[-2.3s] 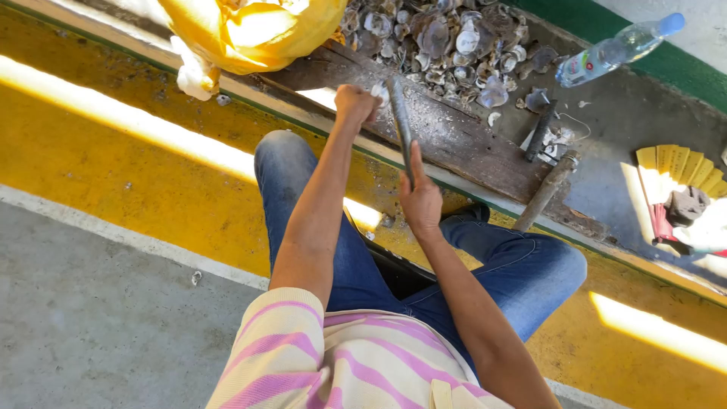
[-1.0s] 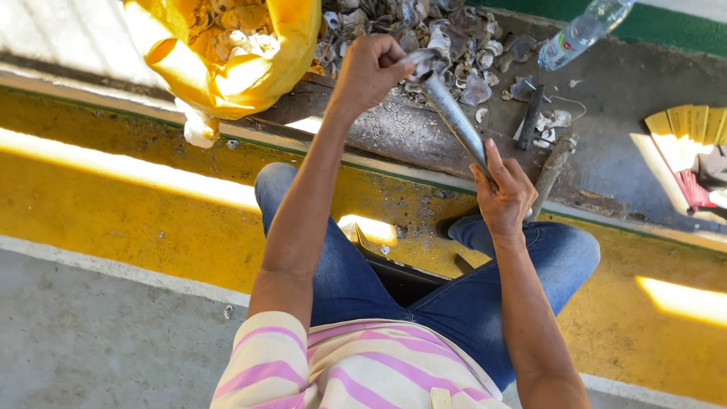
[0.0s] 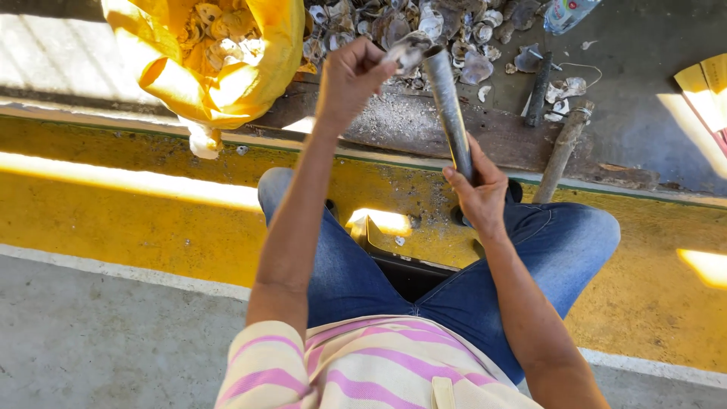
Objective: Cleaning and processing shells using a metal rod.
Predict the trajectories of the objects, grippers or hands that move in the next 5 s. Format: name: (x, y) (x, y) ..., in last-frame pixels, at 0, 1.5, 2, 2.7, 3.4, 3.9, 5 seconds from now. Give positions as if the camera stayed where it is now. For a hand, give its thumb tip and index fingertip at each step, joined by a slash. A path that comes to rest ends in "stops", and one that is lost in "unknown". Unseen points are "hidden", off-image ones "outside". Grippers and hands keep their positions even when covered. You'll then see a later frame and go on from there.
metal rod with spike: (452, 123) (472, 128) (497, 119) (501, 107) (482, 127) (471, 139) (428, 146)
white and gray oyster shell: (407, 52) (367, 70) hidden hidden hidden hidden hidden
dark gray-brown shell: hidden hidden hidden hidden (376, 105) (390, 121) (376, 117)
left hand: (398, 67)/(389, 70) (354, 74)/(352, 82) (238, 38)/(231, 43) (415, 78)/(416, 78) (375, 92)/(361, 105) (389, 123)/(404, 105) (371, 118)/(366, 108)
right hand: (443, 172)/(465, 135) (456, 164)/(471, 134) (475, 152)/(489, 125) (477, 136)/(491, 115) (464, 155)/(476, 131) (459, 167)/(471, 142) (418, 169)/(429, 149)

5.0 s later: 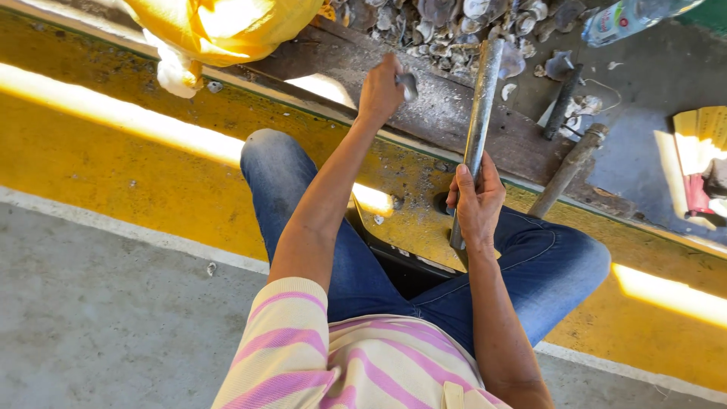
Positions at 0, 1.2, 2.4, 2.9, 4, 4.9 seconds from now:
metal rod with spike: (476, 142) (436, 114) (409, 134) (406, 147) (428, 153) (465, 139)
dark gray-brown shell: (407, 85) (375, 77) (375, 75) (375, 74) (398, 73) (417, 42)
left hand: (401, 85)/(398, 72) (375, 84)/(365, 73) (376, 84)/(366, 75) (378, 85)/(367, 76) (389, 75)/(389, 71) (414, 42)/(413, 42)
right hand: (461, 167)/(473, 145) (425, 157)/(448, 130) (407, 163)/(424, 134) (396, 159)/(418, 131) (420, 175)/(441, 141) (463, 173)/(488, 143)

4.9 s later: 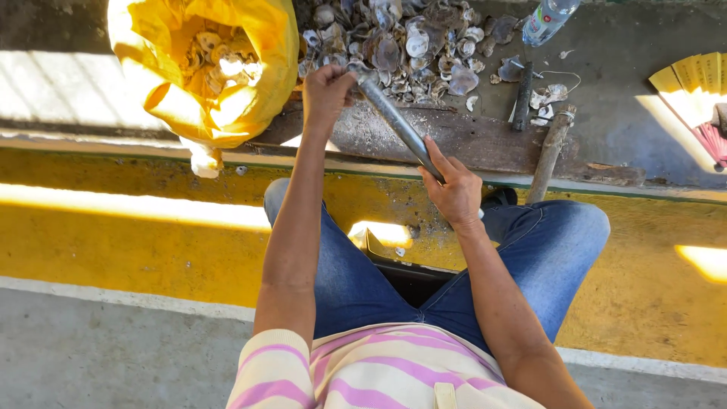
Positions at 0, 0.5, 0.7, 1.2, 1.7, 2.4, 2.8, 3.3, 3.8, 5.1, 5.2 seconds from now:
metal rod with spike: (411, 139) (427, 141) (468, 119) (498, 115) (525, 96) (521, 84) (513, 94) (498, 98) (440, 134) (364, 167) (359, 162)
rough white shell: hidden hidden hidden hidden hidden (418, 49) (422, 83) hidden hidden hidden hidden
pale flat shell: hidden hidden hidden hidden hidden hidden hidden hidden (355, 125) (339, 129) (340, 127)
left hand: (353, 76)/(352, 76) (347, 66)/(345, 64) (344, 75)/(345, 84) (243, 61)/(246, 61) (411, 90)/(413, 88) (417, 46)/(425, 47) (403, 60)/(400, 49) (414, 76)/(419, 78) (353, 121)/(354, 117) (333, 140)/(329, 137) (332, 140)/(330, 136)
right hand: (421, 169)/(430, 136) (424, 166)/(440, 137) (452, 152)/(471, 122) (472, 147)/(496, 117) (490, 127)/(521, 103) (488, 121)/(512, 98) (483, 126)/(509, 103) (473, 129)/(496, 109) (430, 162)/(438, 151) (368, 189)/(372, 160) (366, 186)/(368, 156)

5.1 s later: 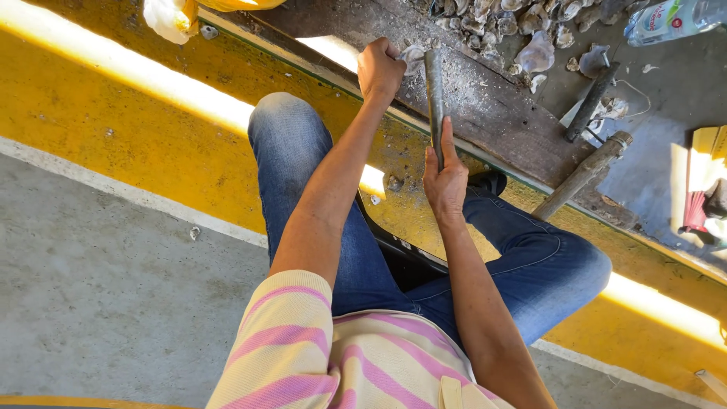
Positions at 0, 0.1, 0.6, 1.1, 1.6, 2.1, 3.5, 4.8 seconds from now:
metal rod with spike: (437, 123) (438, 117) (460, 117) (440, 146) (474, 117) (529, 137) (546, 122) (557, 118)
pale flat shell: (411, 56) (413, 54) (416, 61) (423, 66) (443, 39) hidden hidden hidden
left hand: (398, 67)/(395, 62) (396, 66)/(397, 61) (400, 66)/(399, 62) (419, 71)/(420, 63) (431, 51)/(427, 42) outside outside outside
right hand: (432, 149)/(451, 117) (433, 147)/(454, 114) (447, 148)/(475, 124) (433, 152)/(455, 126) (459, 147)/(488, 118) (514, 143)/(549, 122) (533, 127)/(560, 117) (543, 123)/(572, 113)

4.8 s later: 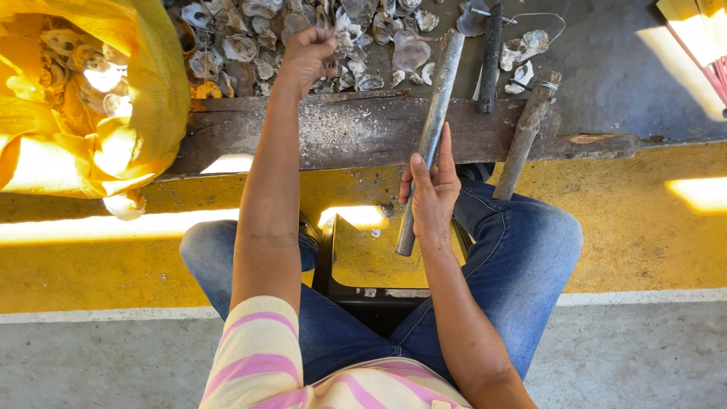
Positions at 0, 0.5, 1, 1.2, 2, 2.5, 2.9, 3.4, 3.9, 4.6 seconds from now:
metal rod with spike: (429, 141) (427, 143) (429, 145) (413, 156) (330, 201) (314, 197) (311, 183) (337, 196) (334, 183) (383, 177)
small gray shell: hidden hidden (343, 53) (319, 90) (296, 136) (287, 138) (286, 131) (289, 137) (289, 134) (305, 130)
left hand: (339, 46)/(337, 43) (339, 53)/(337, 36) (347, 62)/(342, 61) (318, 97)/(312, 87) (283, 137)/(286, 141) (277, 140)/(278, 146) (276, 136)/(279, 141) (278, 136)/(280, 145) (281, 134)/(285, 145) (298, 136)/(298, 141)
right hand: (414, 157)/(446, 125) (412, 159)/(445, 129) (412, 161)/(446, 129) (396, 177)/(429, 137) (332, 218)/(334, 183) (325, 221)/(323, 193) (324, 216)/(325, 189) (332, 207)/(336, 171) (341, 208)/(342, 173) (376, 200)/(392, 158)

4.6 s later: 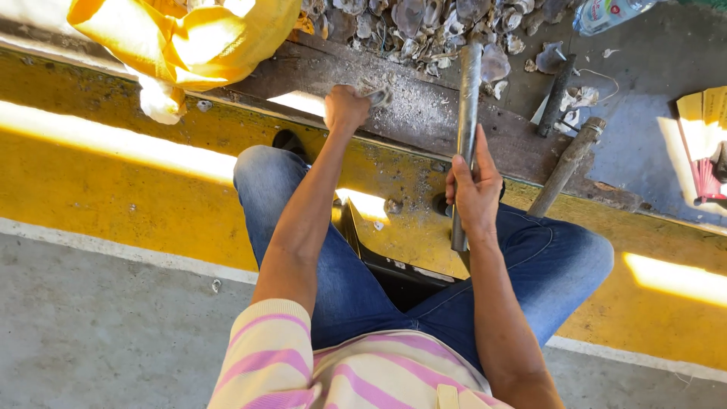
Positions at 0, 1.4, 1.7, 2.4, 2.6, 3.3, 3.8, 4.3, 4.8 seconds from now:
metal rod with spike: (466, 145) (481, 122) (480, 120) (473, 125) (447, 138) (428, 147) (421, 158) (412, 156) (431, 175)
ridged whitish shell: hidden hidden hidden outside (380, 77) (383, 94) (388, 102) (380, 98) (392, 102)
right hand: (455, 163)/(479, 131) (472, 126)/(492, 107) (471, 122)/(490, 103) (462, 136)/(486, 110) (443, 156)/(461, 125) (428, 170)/(442, 140) (418, 173)/(431, 143) (410, 178)/(424, 146) (423, 179)/(439, 148)

